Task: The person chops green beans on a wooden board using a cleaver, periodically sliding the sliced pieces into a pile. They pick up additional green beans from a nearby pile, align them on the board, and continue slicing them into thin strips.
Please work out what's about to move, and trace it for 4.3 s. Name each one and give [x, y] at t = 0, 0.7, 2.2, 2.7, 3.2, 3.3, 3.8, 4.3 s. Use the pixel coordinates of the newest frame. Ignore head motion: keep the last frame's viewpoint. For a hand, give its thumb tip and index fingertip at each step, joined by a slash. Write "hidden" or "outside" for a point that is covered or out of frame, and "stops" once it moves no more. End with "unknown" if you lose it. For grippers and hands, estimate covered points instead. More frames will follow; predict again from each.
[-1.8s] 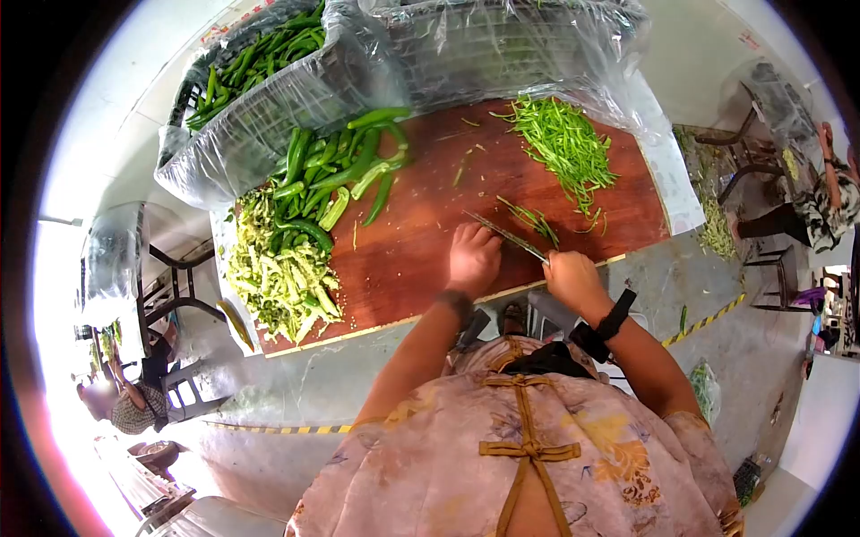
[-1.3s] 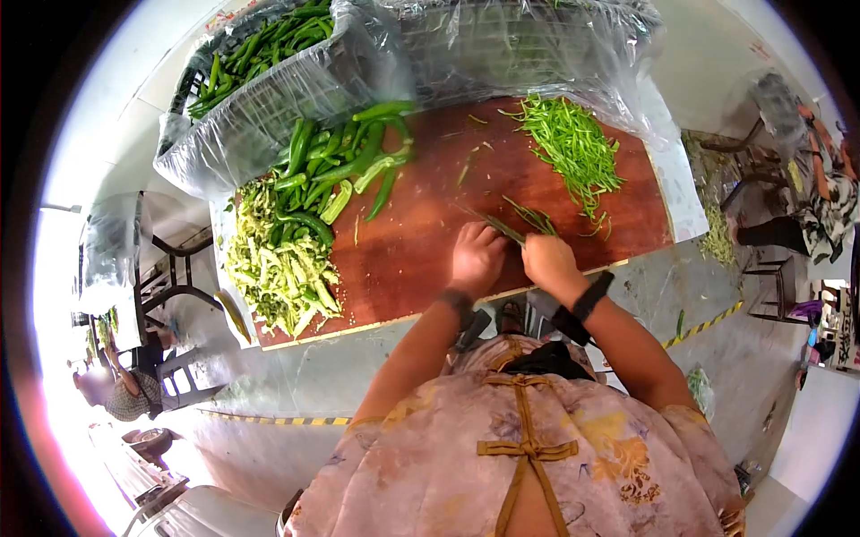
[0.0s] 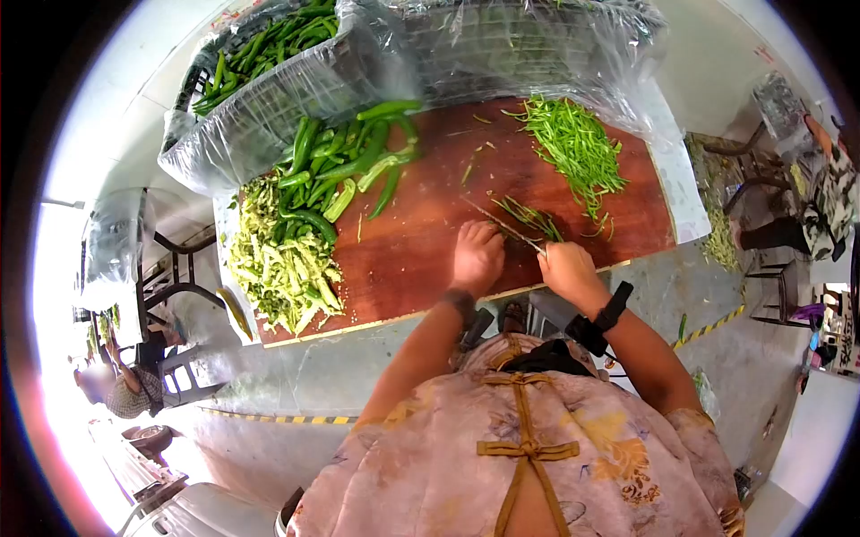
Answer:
steel cleaver: [507, 227] [493, 210] [502, 229] [480, 214] [496, 232] [496, 231] [485, 216] [491, 218]
left hand: [498, 243]/[502, 237] [500, 242]/[504, 235] [485, 239]/[490, 233] [486, 239]/[490, 231] [481, 240]/[484, 233] [480, 240]/[483, 233] [480, 238]/[483, 225] [487, 239]/[490, 231]
right hand: [539, 255]/[550, 257] [513, 226]/[525, 233] [536, 256]/[546, 258] [500, 229]/[514, 234] [533, 256]/[543, 260] [534, 255]/[544, 261] [520, 240]/[530, 245] [516, 242]/[528, 248]

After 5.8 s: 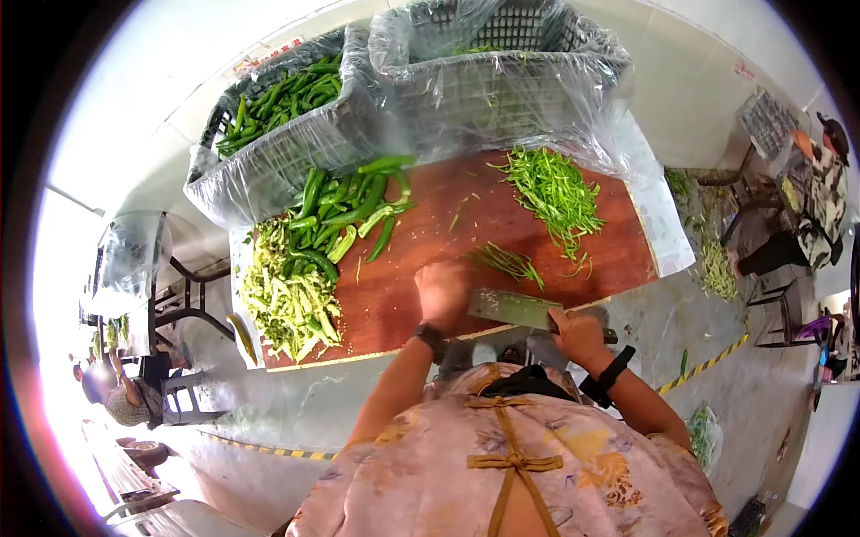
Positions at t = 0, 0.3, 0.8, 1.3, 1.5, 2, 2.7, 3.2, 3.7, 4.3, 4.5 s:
steel cleaver: [513, 309] [512, 257] [537, 209] [538, 206] [524, 239] [534, 254] [531, 257] [515, 273] [509, 275] [502, 271] [509, 275]
small bunch of thin green strips: [508, 263] [514, 244] [546, 199] hidden hidden hidden hidden hidden hidden hidden hidden
long green pepper piece: [382, 238] [382, 238] [382, 238] [382, 238] [382, 238] [395, 232] [487, 286] [485, 271] stops
left hand: [460, 273]/[462, 268] [443, 280]/[443, 273] [444, 280]/[445, 273] [445, 281]/[444, 274] [445, 279]/[444, 272] [393, 242]/[386, 231] [482, 299]/[491, 283] [502, 296]/[506, 276] [501, 290]/[507, 275] stops
right hand: [557, 326]/[557, 316] [546, 282]/[547, 266] [538, 243]/[544, 240] [557, 239]/[564, 242] [548, 273]/[555, 273] [553, 288]/[560, 286] [553, 292]/[559, 288] [548, 301]/[553, 293] [544, 299]/[550, 292] [533, 292]/[542, 291] [540, 300]/[549, 298]

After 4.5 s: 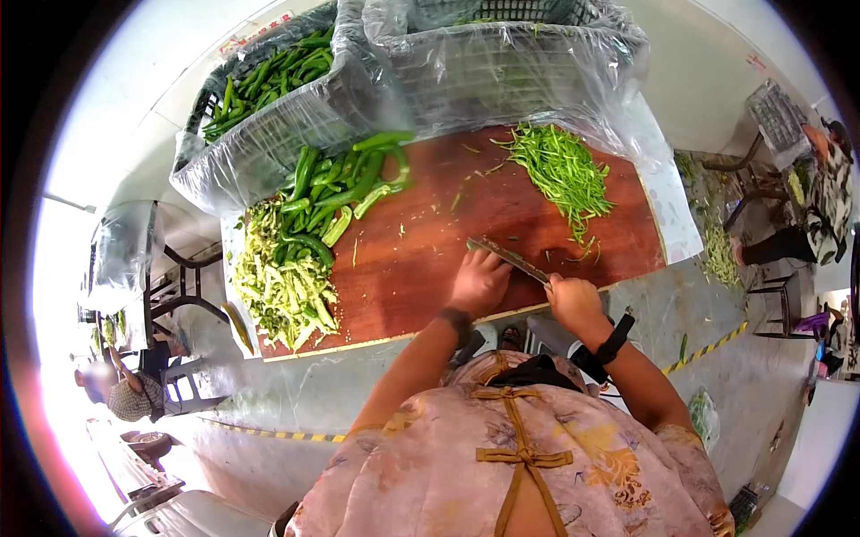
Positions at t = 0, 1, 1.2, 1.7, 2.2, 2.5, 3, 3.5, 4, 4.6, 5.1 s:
steel cleaver: [515, 259] [498, 250] [501, 237] [508, 259] [512, 262] [507, 261] [513, 265] [489, 231] [513, 267] stops
right hand: [547, 287]/[555, 284] [531, 276]/[540, 276] [528, 262]/[536, 262] [540, 287]/[550, 287] [543, 286]/[553, 285] [535, 286]/[543, 284] [542, 291]/[550, 288] [515, 254]/[522, 253] [544, 297]/[548, 288] [538, 291]/[544, 286] [536, 286]/[542, 282]

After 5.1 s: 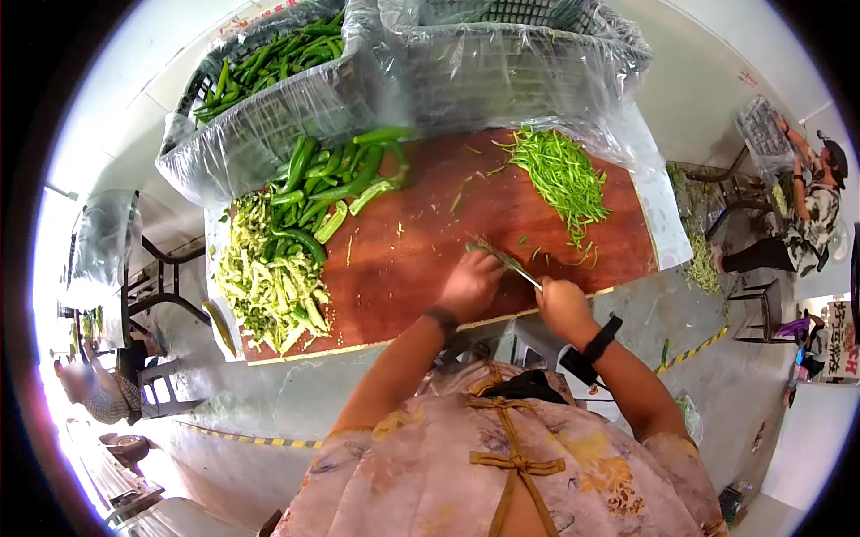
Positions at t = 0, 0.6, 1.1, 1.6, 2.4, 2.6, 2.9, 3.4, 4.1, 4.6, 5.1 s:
steel cleaver: [511, 263] [491, 231] [506, 264] [500, 227] [498, 261] [480, 231] [499, 259] [487, 250] [497, 261] [479, 238] [491, 259]
left hand: [492, 279]/[505, 265] [491, 276]/[500, 264] [490, 276]/[499, 266] [491, 276]/[502, 266] [483, 277]/[492, 264] [485, 277]/[494, 264] [485, 271]/[492, 261] [483, 272]/[484, 269] [478, 268]/[485, 261] [476, 261]/[481, 255] [479, 272]/[484, 265]
right hand: [537, 289]/[543, 285] [518, 255]/[528, 259] [537, 295]/[547, 296] [526, 261]/[537, 263] [526, 289]/[535, 289] [508, 256]/[518, 259] [526, 282]/[535, 283] [518, 279]/[528, 282] [533, 293]/[539, 297] [510, 269]/[519, 275] [524, 291]/[533, 295]

